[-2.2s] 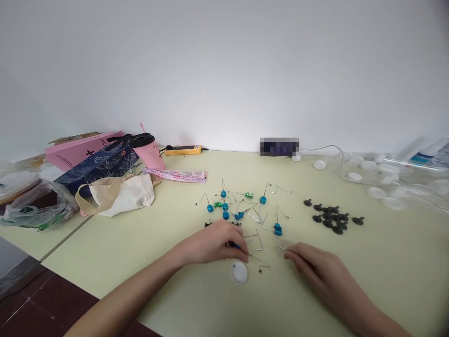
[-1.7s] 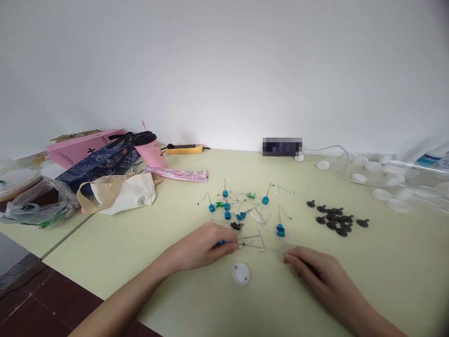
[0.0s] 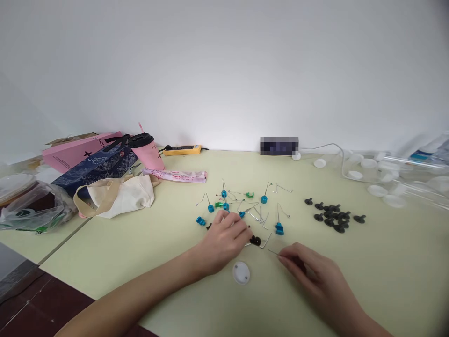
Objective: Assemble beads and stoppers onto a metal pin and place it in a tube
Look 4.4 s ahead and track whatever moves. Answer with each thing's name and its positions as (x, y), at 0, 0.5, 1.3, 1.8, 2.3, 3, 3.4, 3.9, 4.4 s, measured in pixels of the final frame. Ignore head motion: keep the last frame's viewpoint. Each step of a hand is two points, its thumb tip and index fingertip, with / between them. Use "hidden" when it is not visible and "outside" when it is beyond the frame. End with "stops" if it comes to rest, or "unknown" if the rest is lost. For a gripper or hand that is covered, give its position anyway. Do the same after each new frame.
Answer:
small silver hex key: (274, 252) (273, 255) (278, 252) (282, 250) (282, 268) (284, 261) (291, 273) (292, 268) (281, 266)
black knob with metal rod: (255, 241) (265, 258) (270, 252) (272, 247) (267, 274) (262, 252) (263, 253) (265, 255) (264, 269)
left hand: (243, 233)/(247, 236) (252, 242)/(254, 252) (273, 253)/(273, 257) (281, 263)/(273, 240) (284, 268)/(279, 281) (274, 257)/(274, 267) (270, 277)/(276, 275) (278, 258)/(276, 273) (279, 261)/(275, 277)
right hand: (283, 256)/(283, 265) (284, 260)/(276, 267) (281, 258)/(289, 279) (285, 251)/(298, 273) (300, 286)/(282, 280) (291, 269)/(294, 286) (288, 255)/(287, 299) (299, 267)/(282, 247) (299, 282)/(281, 276)

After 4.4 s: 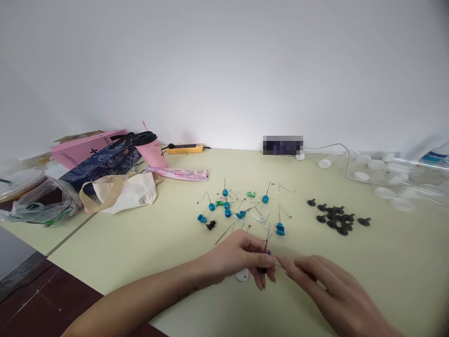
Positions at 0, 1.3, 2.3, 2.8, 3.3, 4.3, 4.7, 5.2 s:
small silver hex key: (280, 266) (285, 274) (283, 243) (280, 245) (280, 247) (282, 260) stops
black knob with metal rod: (262, 269) (262, 254) (226, 240) (212, 220) stops
blue knob with metal rod: (212, 207) (212, 207) (212, 207) (212, 207) (211, 207) (273, 251) stops
left hand: (278, 261)/(274, 277) (271, 277)/(278, 273) (239, 243)/(236, 257) (218, 221)/(214, 222) (215, 209)/(209, 213) (286, 271)/(278, 254) (282, 266)/(281, 257) (282, 263)/(274, 259)
right hand: (298, 283)/(280, 276) (286, 260)/(300, 292) (293, 247)/(298, 269) (291, 248)/(298, 270) (289, 250)/(295, 272) (291, 268)/(295, 293) (291, 265)/(297, 288) (289, 258)/(286, 278)

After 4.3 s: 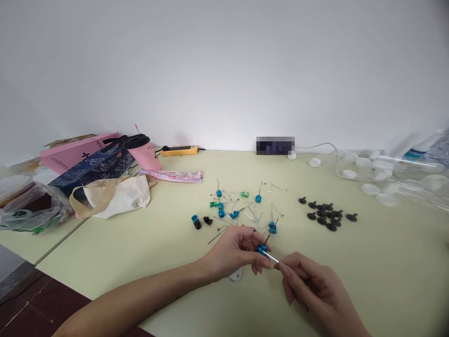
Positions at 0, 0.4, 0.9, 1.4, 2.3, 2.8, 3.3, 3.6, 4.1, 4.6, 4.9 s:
small silver hex key: (272, 257) (273, 256) (271, 257) (275, 276) (276, 266) (276, 263) (270, 241) (268, 239) (270, 242) (267, 246) (273, 243)
blue knob with metal rod: (262, 249) (260, 249) (259, 249) (252, 272) hidden hidden hidden hidden (245, 247) hidden hidden
left hand: (275, 268)/(269, 251) (272, 263)/(271, 254) (271, 261)/(265, 256) (272, 265)/(267, 280) (262, 264)/(268, 265) (263, 256)/(267, 261) (268, 237)/(263, 248) (259, 231)/(256, 244) (265, 238)/(258, 252) (262, 242)/(256, 254) (259, 236)/(259, 248)
right hand: (280, 265)/(284, 289) (280, 261)/(286, 284) (279, 255)/(277, 275) (285, 288)/(275, 276) (286, 248)/(271, 287) (277, 259)/(265, 264) (271, 242)/(276, 268) (288, 231)/(273, 264) (273, 245)/(269, 250) (272, 246)/(270, 263) (282, 242)/(265, 246)

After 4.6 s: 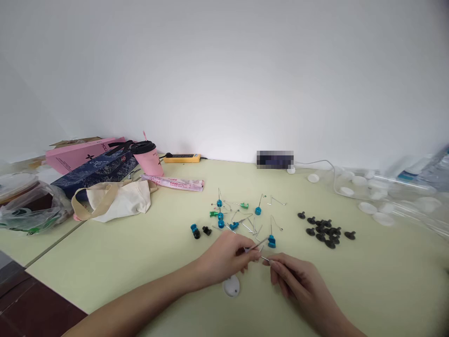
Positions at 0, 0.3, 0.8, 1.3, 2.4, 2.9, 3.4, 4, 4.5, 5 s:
small silver hex key: (267, 259) (273, 257) (268, 248) (271, 258) (269, 268) (275, 243) stops
blue knob with metal rod: hidden hidden hidden hidden hidden hidden hidden (184, 220) (189, 213) (194, 207)
left hand: (262, 255)/(256, 267) (260, 249)/(258, 261) (258, 241)/(255, 255) (263, 255)/(263, 263) (257, 250)/(263, 262) (239, 266)/(241, 276) (238, 283)/(243, 288) (198, 215)/(193, 225) (192, 210)/(195, 211) (200, 207)/(198, 205)
right hand: (272, 260)/(269, 278) (282, 256)/(265, 259) (281, 255)/(267, 256) (276, 256)/(278, 289) (270, 261)/(277, 290) (283, 246)/(290, 275) (283, 246)/(290, 277) stops

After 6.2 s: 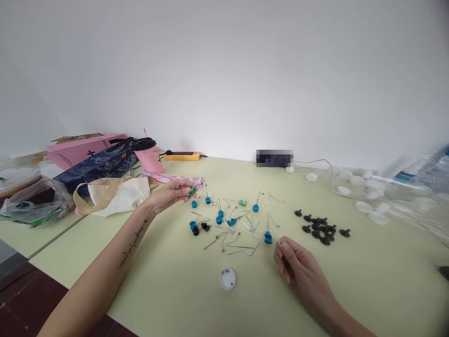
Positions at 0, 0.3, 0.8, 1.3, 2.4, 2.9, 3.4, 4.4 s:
small silver hex key: (278, 241) (274, 242) (263, 252) (262, 254) (259, 269) (259, 273) (259, 268) (265, 258)
green knob with metal rod: (192, 192) (216, 202) (246, 242) (249, 247) (249, 257) (243, 270) (244, 272) hidden
left hand: (192, 190)/(197, 189) (215, 200)/(221, 199) (258, 258)/(253, 246) (258, 260)/(250, 244) (254, 269)/(252, 259) (259, 269)/(256, 272) (259, 261)/(252, 276) (252, 256)/(254, 260)
right hand: (280, 240)/(284, 265) (277, 241)/(277, 268) (269, 259)/(265, 277) (265, 261)/(257, 272) (259, 272)/(258, 294) (259, 271)/(255, 286) (273, 284)/(257, 269) (270, 247)/(278, 286)

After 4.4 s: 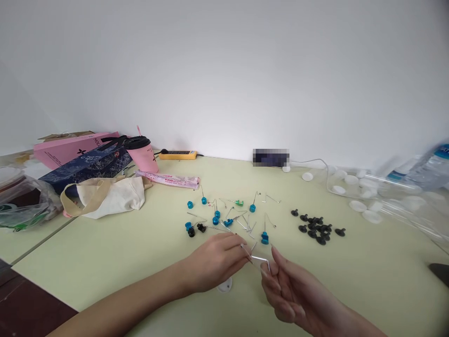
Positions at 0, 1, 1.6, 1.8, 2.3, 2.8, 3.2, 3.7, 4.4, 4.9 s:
small silver hex key: (262, 260) (259, 266) (261, 264) (260, 262) (262, 256) (264, 251) (253, 258) (249, 260) (251, 265) (253, 258)
green knob with metal rod: hidden hidden hidden hidden hidden hidden (235, 261) (239, 264) (238, 269) (236, 250)
left hand: (249, 259)/(251, 262) (248, 265)/(254, 265) (247, 260)/(252, 262) (249, 259)/(250, 264) (248, 275)/(257, 275) (239, 257)/(233, 265) (245, 255)/(249, 260) (248, 257)/(244, 256) (256, 264)/(246, 267) (250, 254)/(244, 261)
right hand: (267, 248)/(275, 289) (262, 256)/(271, 289) (269, 252)/(256, 290) (261, 269)/(255, 292) (257, 260)/(265, 298) (272, 259)/(263, 255) (259, 261)/(257, 283) (250, 261)/(255, 286) (254, 268)/(254, 288) (257, 254)/(265, 286)

